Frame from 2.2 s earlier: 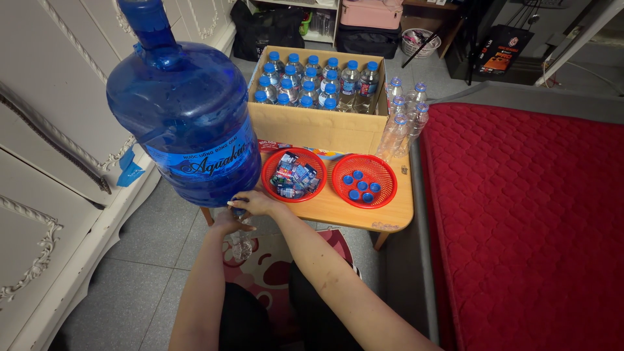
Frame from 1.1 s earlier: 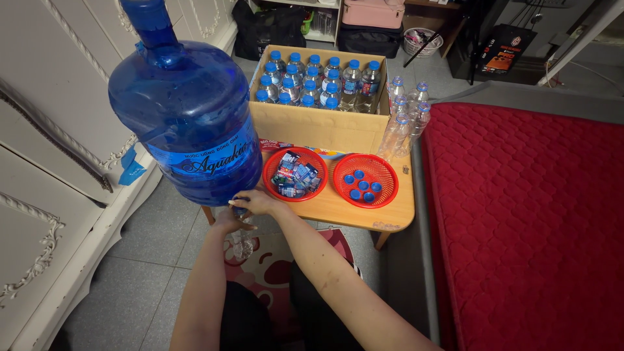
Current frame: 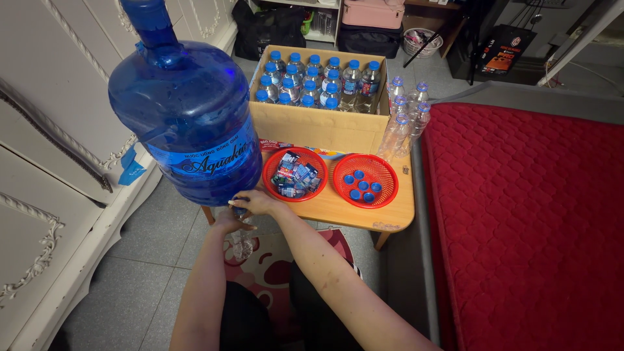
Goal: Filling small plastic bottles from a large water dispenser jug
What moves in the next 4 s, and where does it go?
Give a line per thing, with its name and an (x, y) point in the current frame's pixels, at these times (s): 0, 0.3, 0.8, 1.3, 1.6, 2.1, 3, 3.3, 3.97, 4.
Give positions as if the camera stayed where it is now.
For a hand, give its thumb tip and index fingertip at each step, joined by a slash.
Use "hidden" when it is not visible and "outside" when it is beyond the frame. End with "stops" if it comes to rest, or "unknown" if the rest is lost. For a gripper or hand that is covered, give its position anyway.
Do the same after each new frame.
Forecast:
clear plastic bottle: (239, 242) (239, 242) (239, 242) (239, 242) (239, 242) (239, 242) (240, 238) (245, 231) (250, 219) (250, 217)
left hand: (258, 226)/(240, 208) (258, 228)/(241, 209) (258, 227)/(241, 210) (258, 227)/(242, 211) (257, 228)/(242, 212) (257, 227)/(241, 210) (258, 223)/(242, 207) (262, 220)/(249, 202) (269, 206)/(253, 184) (269, 205)/(253, 183)
right hand: (228, 203)/(229, 198) (230, 202)/(230, 199) (232, 199)/(232, 197) (230, 201)/(230, 199) (230, 201)/(232, 198) (230, 201)/(231, 198) (228, 200)/(229, 196) (236, 193)/(237, 189) (244, 177)/(248, 174) (244, 176)/(248, 173)

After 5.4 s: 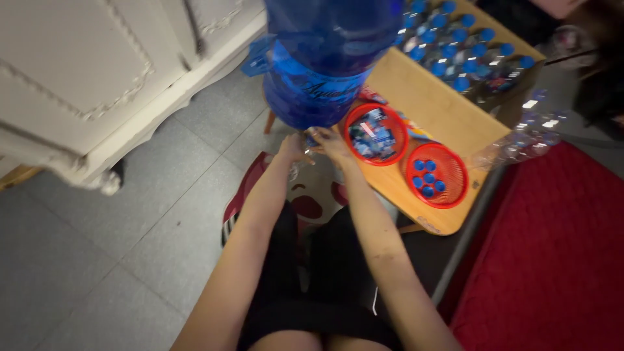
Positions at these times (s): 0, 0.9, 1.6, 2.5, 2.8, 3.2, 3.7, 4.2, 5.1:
clear plastic bottle: (295, 167) (255, 237) (258, 252) stops
left hand: (316, 163)/(307, 139) (273, 223)/(255, 207) (277, 240)/(258, 224) (277, 241)/(259, 225) (277, 241)/(258, 225) (276, 242)/(257, 223) stops
right hand: (309, 128)/(312, 126) (249, 199)/(252, 193) (252, 216)/(254, 212) stops

